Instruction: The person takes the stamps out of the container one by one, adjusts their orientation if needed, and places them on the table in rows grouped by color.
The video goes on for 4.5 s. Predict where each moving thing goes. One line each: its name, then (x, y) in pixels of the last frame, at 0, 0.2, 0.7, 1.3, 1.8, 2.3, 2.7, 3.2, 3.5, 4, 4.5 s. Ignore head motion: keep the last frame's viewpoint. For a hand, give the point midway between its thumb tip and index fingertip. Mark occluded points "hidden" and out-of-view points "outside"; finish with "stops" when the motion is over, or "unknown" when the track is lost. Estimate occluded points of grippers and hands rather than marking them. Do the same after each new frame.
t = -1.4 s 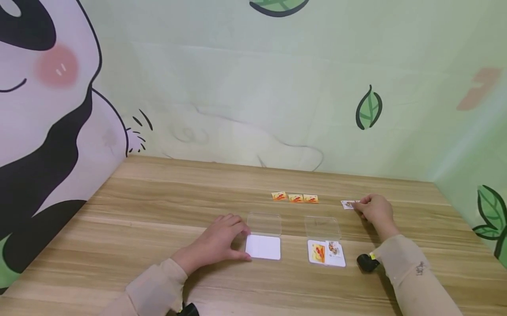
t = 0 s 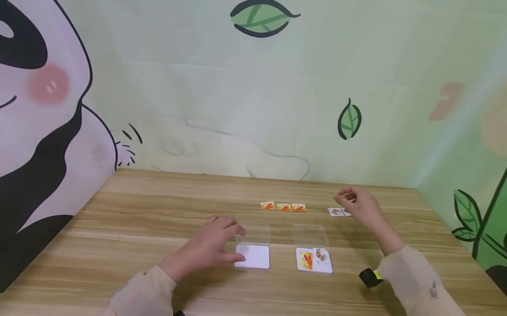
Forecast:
left hand: (243, 240) (247, 240) (260, 243) (272, 247) (280, 247) (289, 249) (291, 250) stops
right hand: (327, 193) (324, 194) (314, 207) (310, 222) (305, 233) (303, 240) (302, 244) (300, 250) stops

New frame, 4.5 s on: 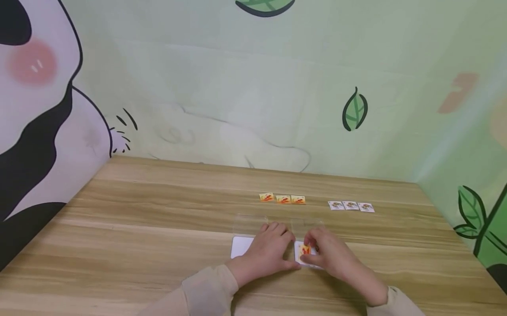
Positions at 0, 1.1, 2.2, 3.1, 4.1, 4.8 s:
yellow stamp with red design: (305, 251) (305, 255) (305, 257) (311, 250) (316, 229) (319, 212)
right hand: (297, 245) (299, 242) (301, 241) (307, 235) (315, 220) (318, 205)

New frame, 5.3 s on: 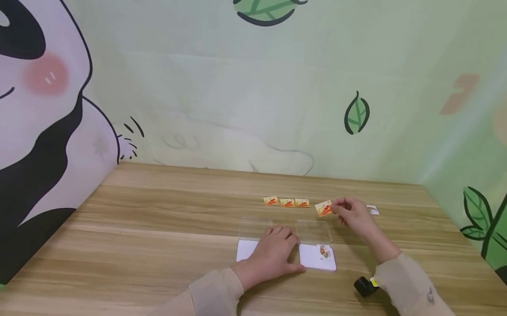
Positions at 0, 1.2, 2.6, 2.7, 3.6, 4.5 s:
yellow stamp with red design: (324, 209) (319, 202) stops

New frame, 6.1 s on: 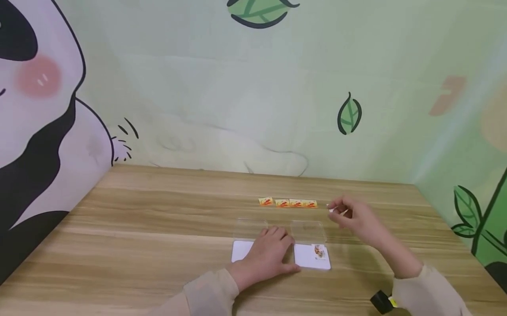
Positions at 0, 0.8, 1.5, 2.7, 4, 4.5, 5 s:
right hand: (319, 208) (316, 227) (314, 237) (312, 245) stops

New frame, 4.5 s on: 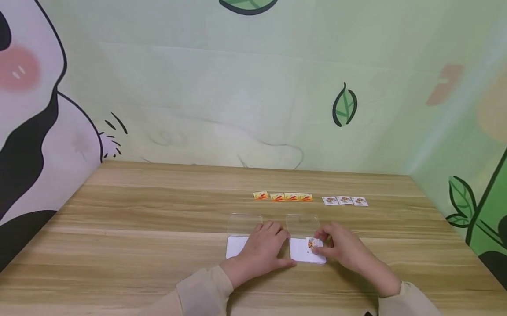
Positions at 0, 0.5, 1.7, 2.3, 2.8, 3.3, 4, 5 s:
white stamp with orange picture: (313, 245) (313, 245) (313, 245) (314, 245) (314, 245) (315, 245) (316, 240) (331, 221)
right hand: (306, 238) (307, 238) (310, 235) (310, 235) (310, 235) (311, 233) (315, 228) (330, 215)

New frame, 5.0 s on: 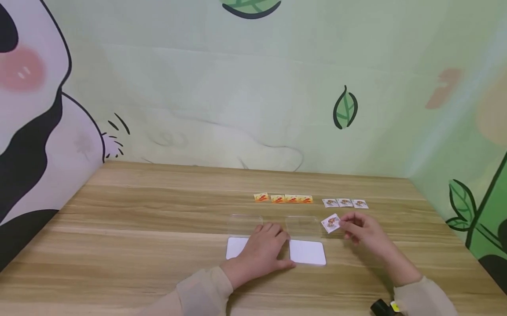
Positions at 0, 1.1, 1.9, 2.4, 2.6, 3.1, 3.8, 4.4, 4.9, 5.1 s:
white stamp with orange picture: (331, 223) (352, 208) (361, 202) (367, 199) (368, 199) (373, 200) stops
right hand: (330, 217) (347, 206) (355, 199) (360, 196) (361, 197) (365, 199) (369, 200) stops

